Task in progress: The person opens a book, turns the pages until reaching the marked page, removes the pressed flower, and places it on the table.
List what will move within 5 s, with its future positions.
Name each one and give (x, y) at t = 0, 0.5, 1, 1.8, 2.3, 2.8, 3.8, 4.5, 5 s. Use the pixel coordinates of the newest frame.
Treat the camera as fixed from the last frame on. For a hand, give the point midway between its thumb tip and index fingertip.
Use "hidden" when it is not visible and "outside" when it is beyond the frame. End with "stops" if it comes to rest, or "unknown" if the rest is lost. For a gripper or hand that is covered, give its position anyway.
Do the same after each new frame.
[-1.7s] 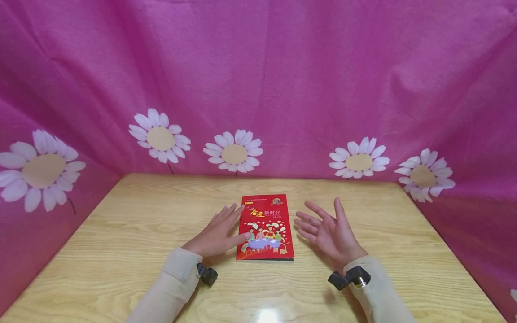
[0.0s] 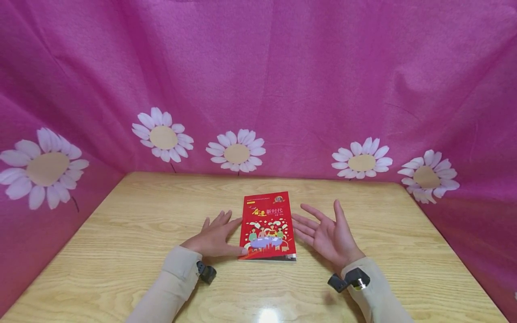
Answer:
red paperback book: (267, 226) (265, 224) (262, 226) (258, 226) (257, 226) (248, 225) stops
right hand: (318, 200) (308, 196) (286, 200) (263, 207) (262, 209) (280, 202) (308, 204) unknown

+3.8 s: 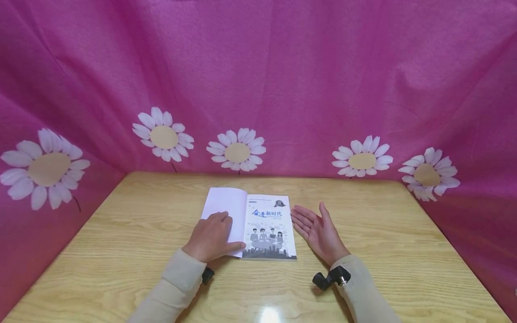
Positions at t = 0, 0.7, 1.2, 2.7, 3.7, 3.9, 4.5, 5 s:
left hand: (240, 234) (248, 227) (257, 238) (257, 231) (260, 234) (258, 229) (253, 221) (243, 208)

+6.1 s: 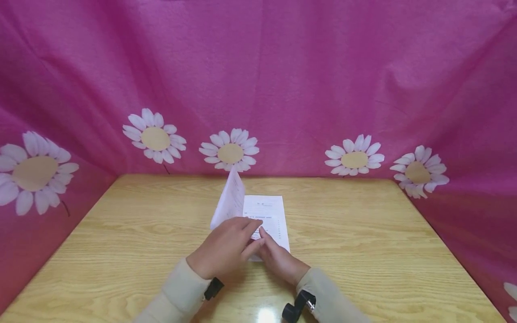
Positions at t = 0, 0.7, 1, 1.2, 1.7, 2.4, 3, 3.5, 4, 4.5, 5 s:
left hand: (266, 230) (249, 237) (246, 233) (244, 232) (242, 234) (245, 240) (245, 239) stops
right hand: (257, 225) (256, 227) (271, 218) (285, 212) (300, 207) (302, 205) (302, 205) (303, 205) (306, 206) (313, 209) (301, 212)

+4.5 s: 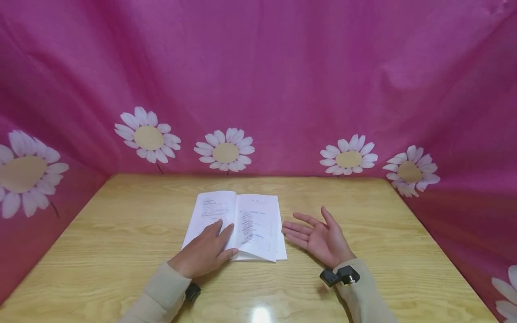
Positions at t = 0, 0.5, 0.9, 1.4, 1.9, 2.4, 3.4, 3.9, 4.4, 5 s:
left hand: (239, 234) (239, 237) (232, 236) (212, 239) (204, 238) (202, 235) (205, 231) (204, 233) (219, 232) (232, 232)
right hand: (308, 208) (297, 212) (291, 212) (277, 211) (244, 217) (223, 229) (218, 236) (250, 209) (292, 200) (302, 200)

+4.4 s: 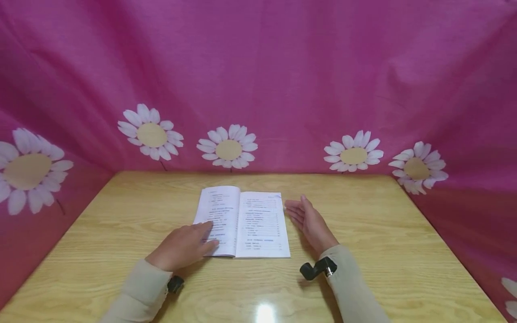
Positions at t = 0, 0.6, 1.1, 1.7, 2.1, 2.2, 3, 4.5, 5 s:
left hand: (222, 230) (235, 230) (241, 235) (241, 235) (242, 236) (242, 236) (242, 236) (239, 236) (230, 231)

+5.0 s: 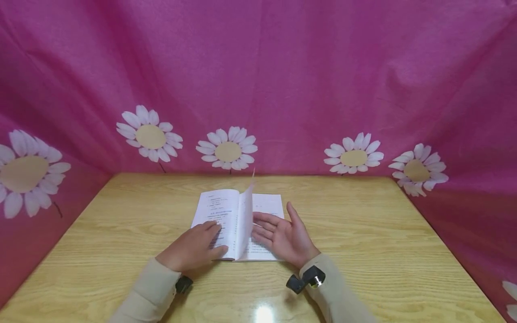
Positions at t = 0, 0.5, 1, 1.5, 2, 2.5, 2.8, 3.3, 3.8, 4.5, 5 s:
left hand: (229, 233) (227, 226) (209, 219) (240, 221) (247, 229) (249, 241) (254, 240) (261, 241) (260, 239) (253, 231) (252, 228)
right hand: (273, 207) (259, 215) (259, 215) (258, 217) (269, 211) (300, 199) (299, 199) (303, 199) (303, 198) (306, 200) (301, 203)

